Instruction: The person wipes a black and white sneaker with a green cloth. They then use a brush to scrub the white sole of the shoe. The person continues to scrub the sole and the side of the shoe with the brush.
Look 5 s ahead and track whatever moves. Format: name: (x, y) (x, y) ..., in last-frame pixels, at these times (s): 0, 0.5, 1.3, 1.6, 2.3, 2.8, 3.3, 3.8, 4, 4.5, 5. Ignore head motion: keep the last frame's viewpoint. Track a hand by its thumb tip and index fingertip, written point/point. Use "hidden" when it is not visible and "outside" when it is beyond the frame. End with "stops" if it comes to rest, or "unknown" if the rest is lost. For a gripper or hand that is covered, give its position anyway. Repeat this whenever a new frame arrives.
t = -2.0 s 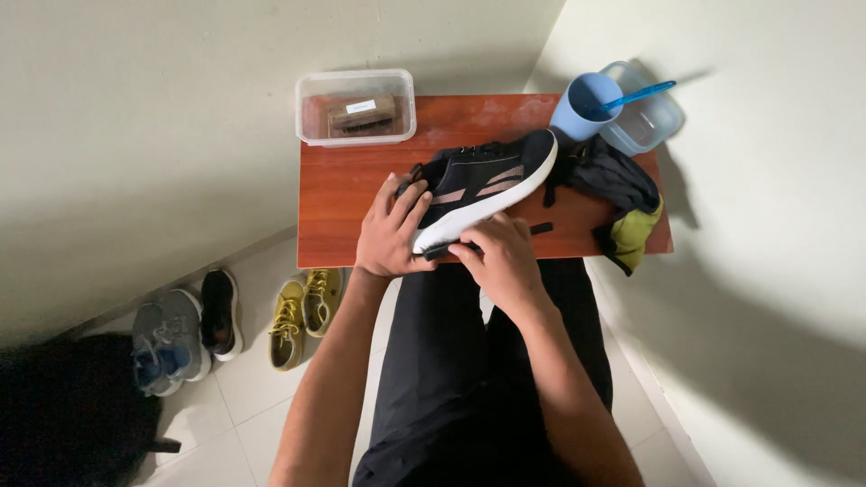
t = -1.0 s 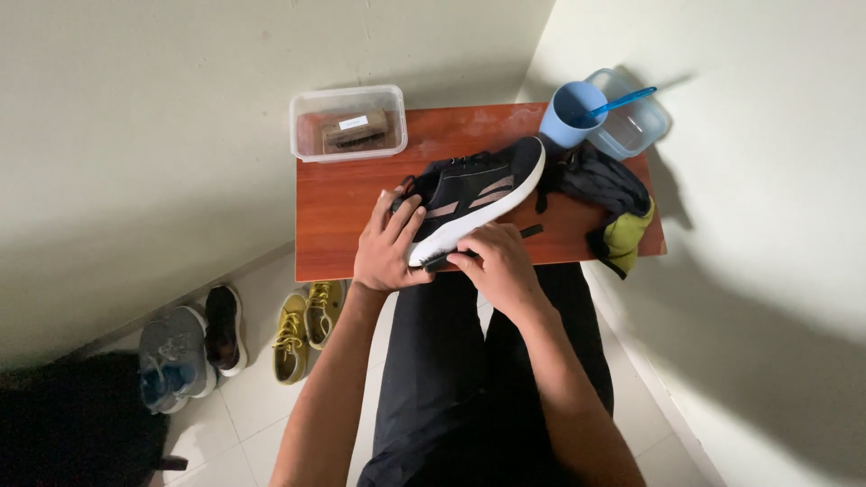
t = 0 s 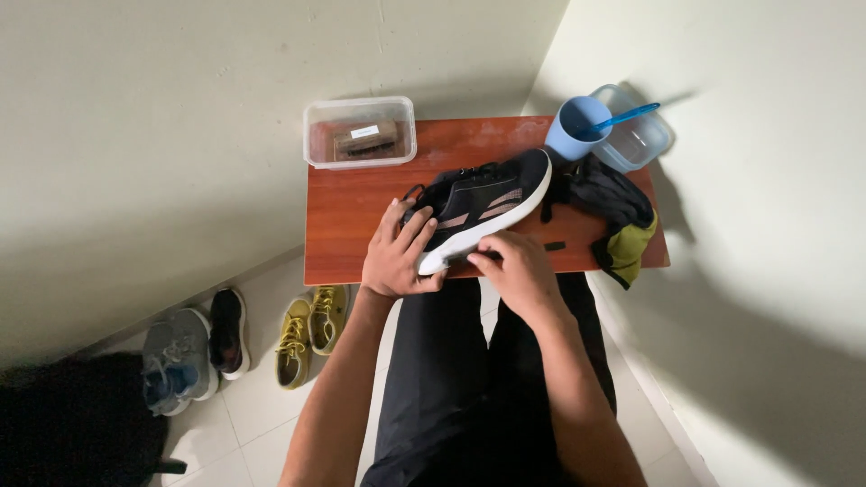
black toothbrush: (497, 253) (518, 249) (508, 255) (491, 260) (514, 250) (494, 254) (483, 259) (488, 256) (499, 252) (510, 254) (513, 257)
right hand: (469, 256)/(477, 249) (490, 244)/(504, 239) (478, 250)/(491, 244) (457, 257)/(468, 251) (483, 241)/(494, 238) (469, 250)/(474, 251) (460, 258)/(469, 262) (463, 256)/(472, 256) (478, 249)/(486, 251) (482, 246)/(493, 250) (484, 246)/(496, 248)

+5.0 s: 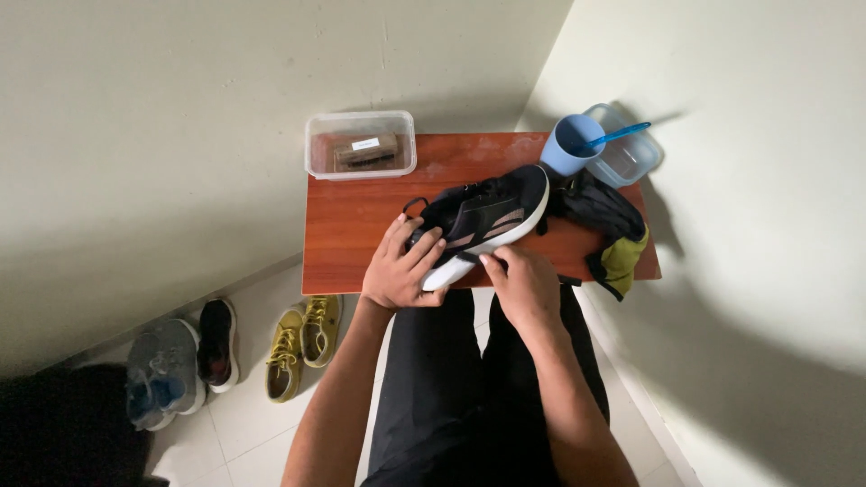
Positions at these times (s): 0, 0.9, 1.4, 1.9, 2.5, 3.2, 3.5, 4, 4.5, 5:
black toothbrush: (510, 268) (514, 268) (504, 267) (491, 266) (490, 263) (504, 262) stops
left hand: (450, 286)/(448, 240) (451, 285)/(448, 238) (450, 280)/(438, 228) (445, 276)/(430, 221) stops
right hand: (482, 257)/(493, 259) (486, 257)/(498, 259) (476, 259)/(484, 257) (464, 265)/(473, 262) (463, 266)/(473, 258) (478, 260)/(489, 253) (476, 257)/(488, 251) (484, 260)/(495, 254) stops

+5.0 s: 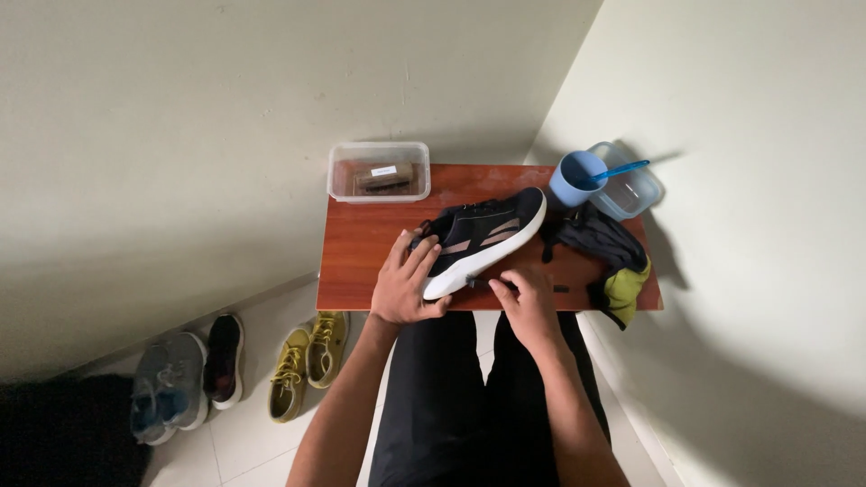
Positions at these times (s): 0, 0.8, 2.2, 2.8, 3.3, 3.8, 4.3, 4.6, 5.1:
black toothbrush: (511, 285) (513, 283) (509, 286) (516, 284) (514, 288) (499, 291) (497, 287) (498, 285) (488, 292)
left hand: (454, 297)/(441, 244) (455, 295)/(443, 244) (454, 295)/(442, 242) (459, 301)/(452, 253) (460, 306)/(460, 261) (460, 306)/(461, 261) (457, 298)/(446, 247) (456, 293)/(442, 241) (453, 295)/(440, 241)
right hand: (490, 282)/(501, 280) (490, 278)/(502, 276) (487, 283)/(498, 282) (493, 279)/(506, 275) (483, 283)/(497, 276) (466, 288)/(480, 285) (468, 281)/(476, 282) (472, 282)/(481, 282) (464, 291)/(471, 289)

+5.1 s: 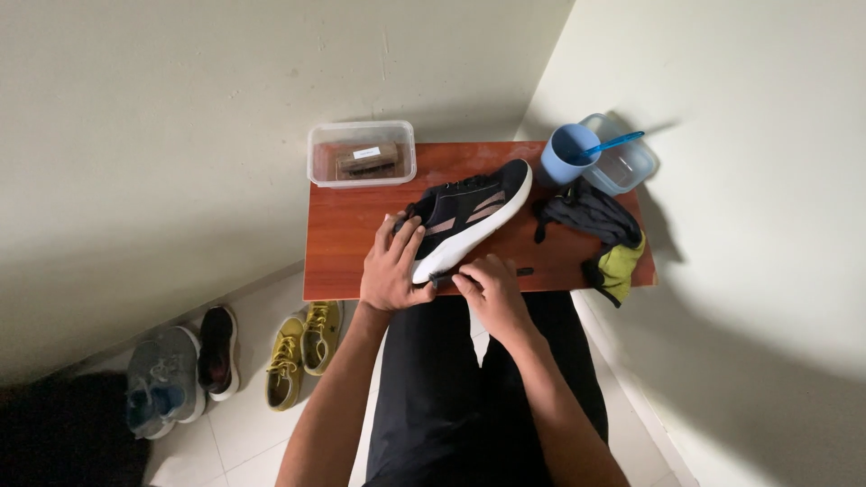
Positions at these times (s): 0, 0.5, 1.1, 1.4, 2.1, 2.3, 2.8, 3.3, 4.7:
black toothbrush: (478, 276) (482, 271) (499, 268) (496, 268) (479, 273) (497, 270) stops
left hand: (441, 281)/(425, 226) (444, 280)/(426, 226) (443, 280)/(427, 228) (444, 281)/(427, 229) (441, 282)/(427, 228) (443, 281)/(427, 228) (444, 281)/(426, 227) (443, 278)/(426, 226) (449, 291)/(443, 243)
right hand: (452, 276)/(460, 274) (457, 273)/(468, 268) (477, 267)/(489, 261) (471, 268)/(484, 262) (454, 277)/(467, 272) (474, 271)/(488, 267) (466, 275)/(480, 270) (479, 269)/(491, 267) (465, 268)/(481, 261)

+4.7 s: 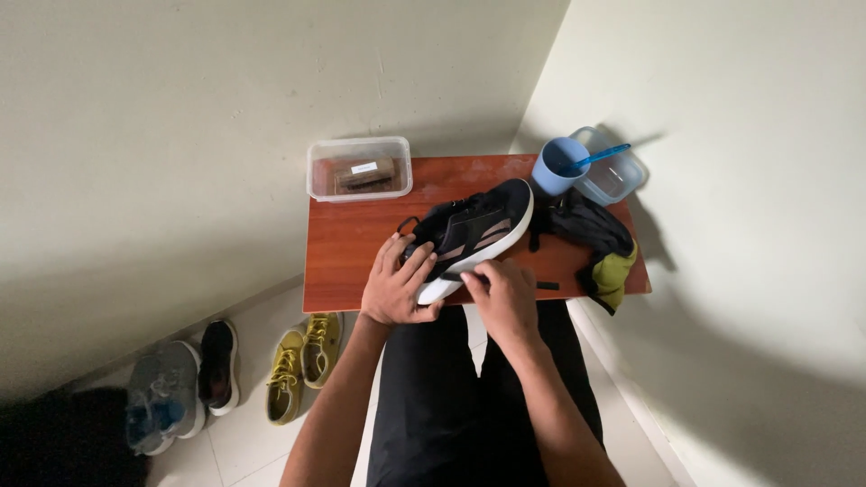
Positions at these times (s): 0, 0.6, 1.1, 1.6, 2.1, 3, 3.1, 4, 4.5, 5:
black toothbrush: (492, 280) (512, 275) (512, 275) (504, 277) (491, 280) (504, 275) (497, 278) (480, 282) (506, 273) (484, 283)
left hand: (446, 300)/(439, 253) (447, 303)/(441, 256) (447, 304)/(441, 257) (447, 302)/(443, 258) (447, 305)/(446, 261) (441, 290)/(423, 240) stops
right hand: (462, 277)/(477, 270) (483, 265)/(499, 262) (480, 267)/(494, 267) (475, 272)/(488, 267) (459, 279)/(472, 273) (482, 264)/(494, 264) (473, 269)/(486, 266) (456, 281)/(467, 279) (483, 266)/(497, 266) (462, 279)/(472, 279)

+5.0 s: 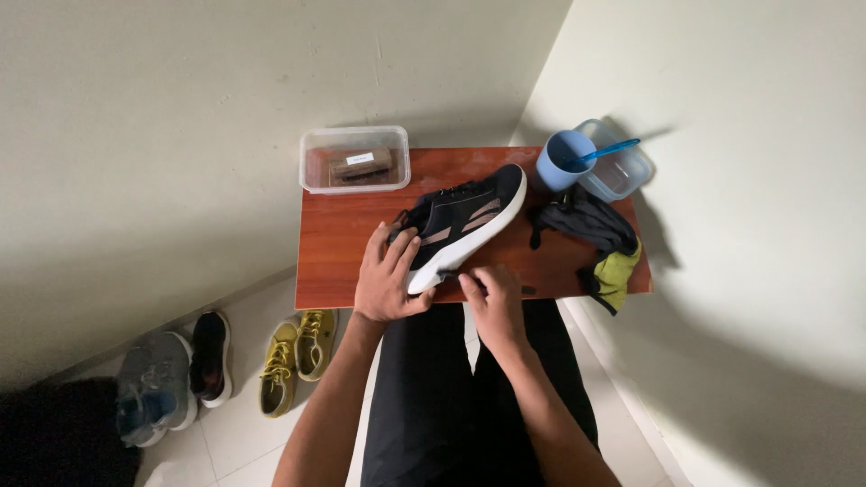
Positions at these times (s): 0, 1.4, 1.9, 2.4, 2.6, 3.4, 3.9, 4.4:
black toothbrush: (483, 281) (502, 282) (511, 280) (485, 283) (485, 283) (493, 281) (496, 280) (486, 284)
left hand: (437, 288)/(421, 237) (444, 304)/(440, 257) (444, 301)/(437, 254) (435, 289)/(420, 236) (437, 289)/(417, 234) (437, 286)/(418, 233) (440, 289)/(423, 237) (435, 283)/(417, 231)
right hand: (460, 277)/(470, 277) (469, 272)/(484, 268) (482, 266)/(494, 268) (464, 273)/(477, 285) (463, 272)/(476, 292) (476, 268)/(480, 296) (478, 267)/(489, 295) (462, 272)/(477, 298)

